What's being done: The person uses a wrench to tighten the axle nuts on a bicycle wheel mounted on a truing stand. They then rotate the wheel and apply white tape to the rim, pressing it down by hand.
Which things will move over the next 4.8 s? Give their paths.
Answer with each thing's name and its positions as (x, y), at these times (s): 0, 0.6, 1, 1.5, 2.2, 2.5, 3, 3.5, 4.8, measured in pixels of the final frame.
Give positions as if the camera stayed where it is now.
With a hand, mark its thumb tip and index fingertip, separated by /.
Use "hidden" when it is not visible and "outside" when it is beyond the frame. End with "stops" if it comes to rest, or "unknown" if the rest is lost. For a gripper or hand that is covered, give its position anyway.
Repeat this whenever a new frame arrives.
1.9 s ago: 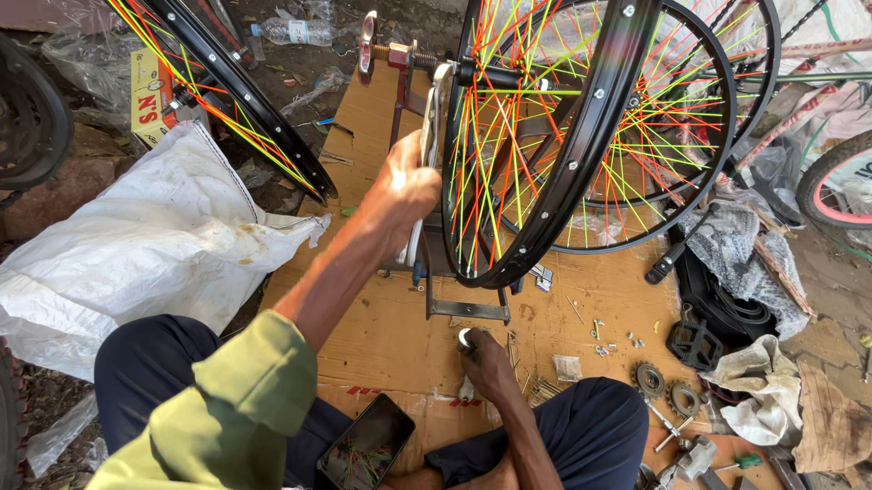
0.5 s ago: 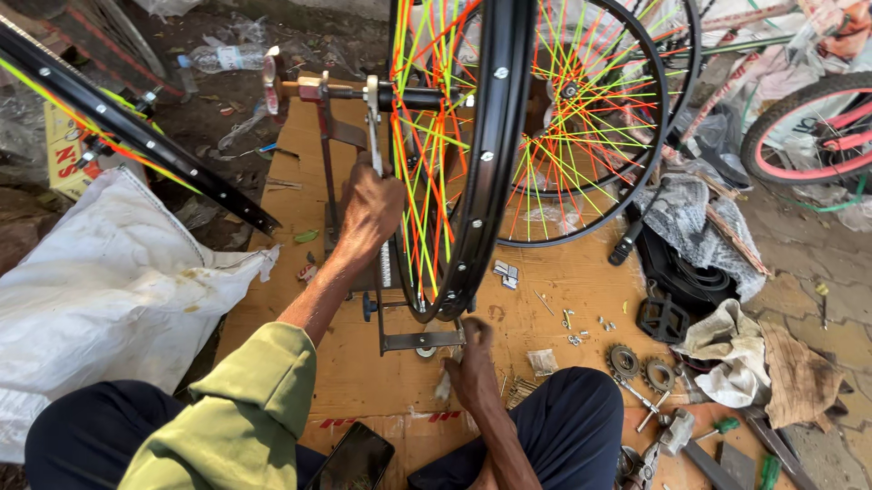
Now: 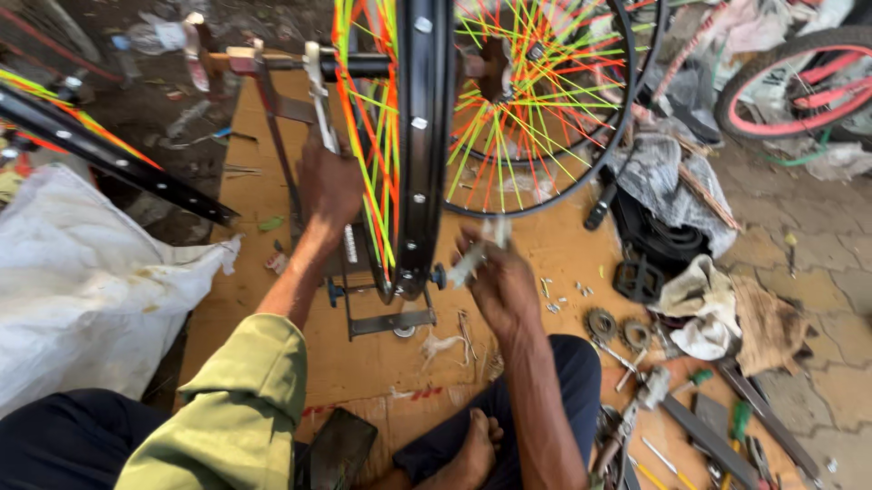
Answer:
silver slip-joint pliers: (331, 143) (331, 138) (334, 143) (332, 144) (342, 143) (360, 142) (372, 142) stops
flat metal multi-size wrench: (480, 252) (468, 195) (484, 156) (477, 96) (404, 17) (406, 34) (409, 44) hidden hidden
left hand: (341, 146)/(337, 142) (342, 147)/(340, 140) (341, 147)/(341, 140) (339, 150)/(341, 144) (352, 151)/(348, 137) (361, 156)/(350, 129) (376, 161)/(360, 142) (388, 154)/(374, 148) (390, 153)/(372, 143)
right hand: (487, 242)/(483, 227) (469, 191)/(460, 176) (476, 161)/(480, 149) (479, 96)/(489, 73) (410, 11)/(432, 28) (444, 15)/(450, 37) (459, 1)/(450, 8) outside outside

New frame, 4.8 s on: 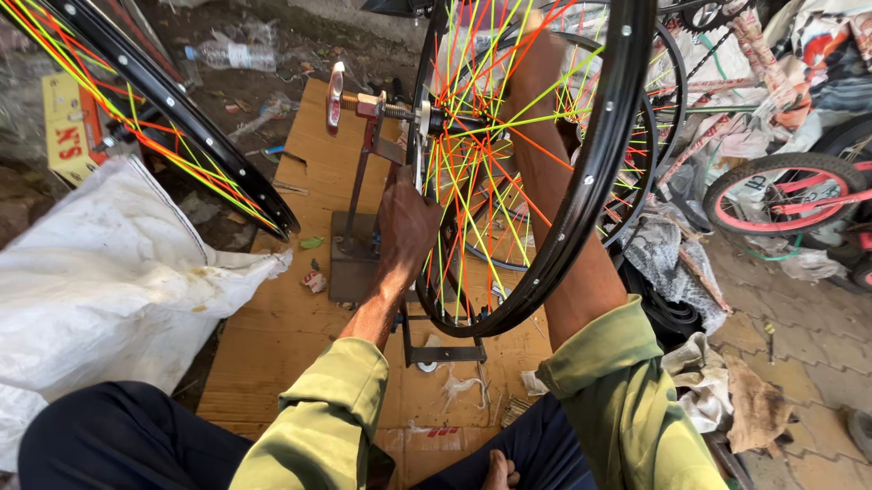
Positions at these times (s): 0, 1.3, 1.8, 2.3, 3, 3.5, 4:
black bicycle wheel with neon spokes: (531, 136) (531, 136) (512, 174) (500, 208) (492, 203) stops
silver slip-joint pliers: (418, 184) (312, 296) hidden hidden (301, 317) stops
black smartphone: (419, 466) (419, 466) (419, 466) outside (383, 478) outside hidden
blue and red checked cloth: hidden hidden outside outside outside outside (177, 473)
left hand: (434, 195)/(417, 183) (325, 314)/(292, 285) (457, 173)/(460, 142) (557, 185)/(544, 168) (256, 336)/(255, 316) outside outside
right hand: (530, 5)/(531, 29) (408, 412)/(405, 371) (413, 411)/(406, 405) outside/(372, 482) (380, 479)/(397, 453) outside outside

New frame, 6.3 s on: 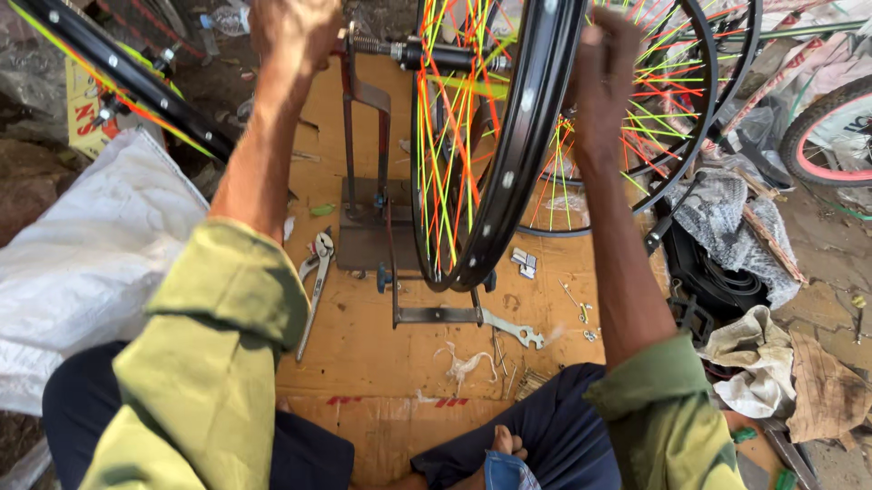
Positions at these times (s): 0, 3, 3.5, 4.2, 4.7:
silver slip-joint pliers: (316, 283) (316, 283) (315, 282) (318, 250) (386, 148)
flat metal multi-size wrench: (511, 328) hidden (490, 328) stops
left hand: outside/(291, 1) (321, 81)/(306, 63) (331, 307)/(295, 287) (334, 283)/(341, 229) (397, 185)/(402, 138)
right hand: (593, 37)/(593, 27) (474, 318)/(475, 305) (500, 335)/(504, 315) (503, 332)/(503, 318) (499, 335)/(498, 320)

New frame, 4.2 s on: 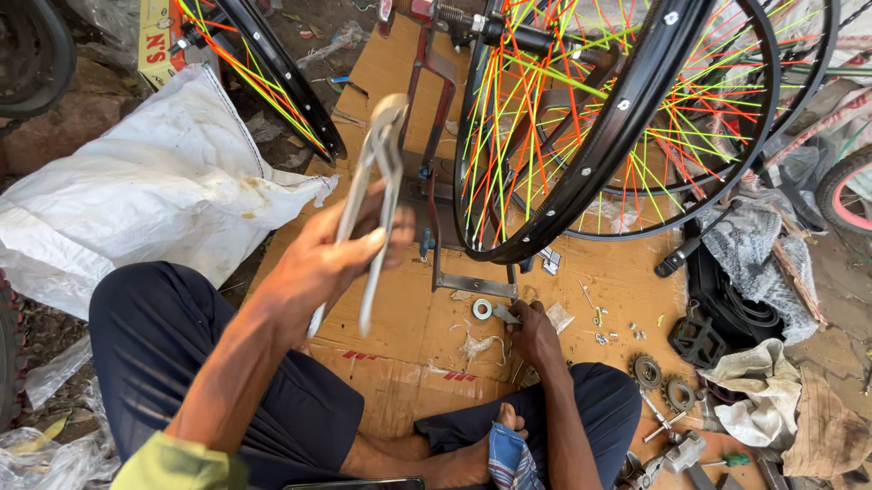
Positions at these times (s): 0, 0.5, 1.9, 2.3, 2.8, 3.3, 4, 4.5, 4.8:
silver slip-joint pliers: (368, 204) (448, 118) (440, 110) (434, 114) (435, 113) (435, 116) (437, 113) stops
flat metal multi-size wrench: (505, 314) (501, 315) (620, 190) (637, 95) (575, 132) hidden hidden hidden hidden
left hand: (380, 237)/(388, 189) (449, 156)/(461, 111) (444, 126)/(444, 139) (433, 140)/(434, 151) (438, 139)/(435, 152) (440, 141)/(438, 142) (438, 136)/(440, 115) (434, 141)/(432, 122) (448, 125)/(443, 125)
right hand: (513, 325)/(514, 311) (509, 326)/(509, 312) (657, 203)/(668, 198) (654, 96)/(658, 99) (576, 129)/(582, 120) (598, 104)/(589, 94) (505, 151)/(514, 148) (491, 148)/(487, 152) (493, 135)/(491, 140)

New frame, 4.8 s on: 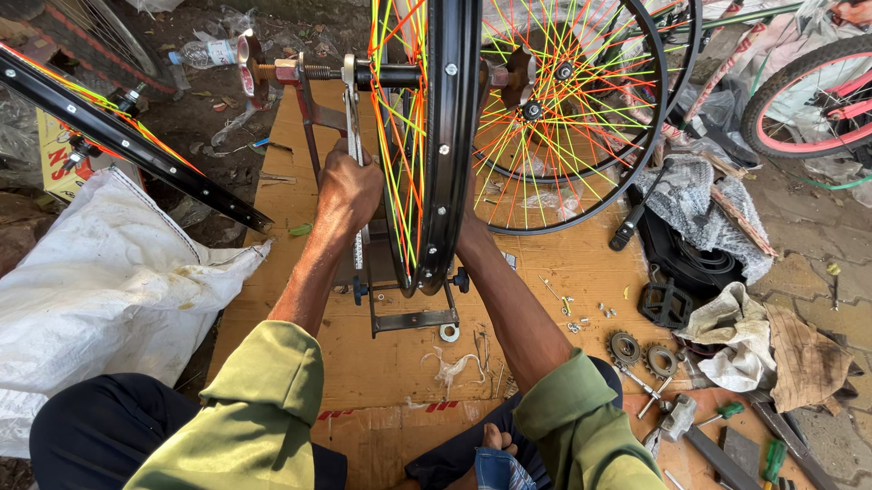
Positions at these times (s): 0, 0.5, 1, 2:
black bicycle wheel with neon spokes: (424, 95) (424, 95) (446, 96) (448, 94)
flat metal multi-size wrench: hidden (571, 55) (580, 112) (513, 170)
right hand: (414, 162)/(414, 167) (521, 77)/(532, 52) (527, 150)/(523, 136) (497, 185)/(491, 173)

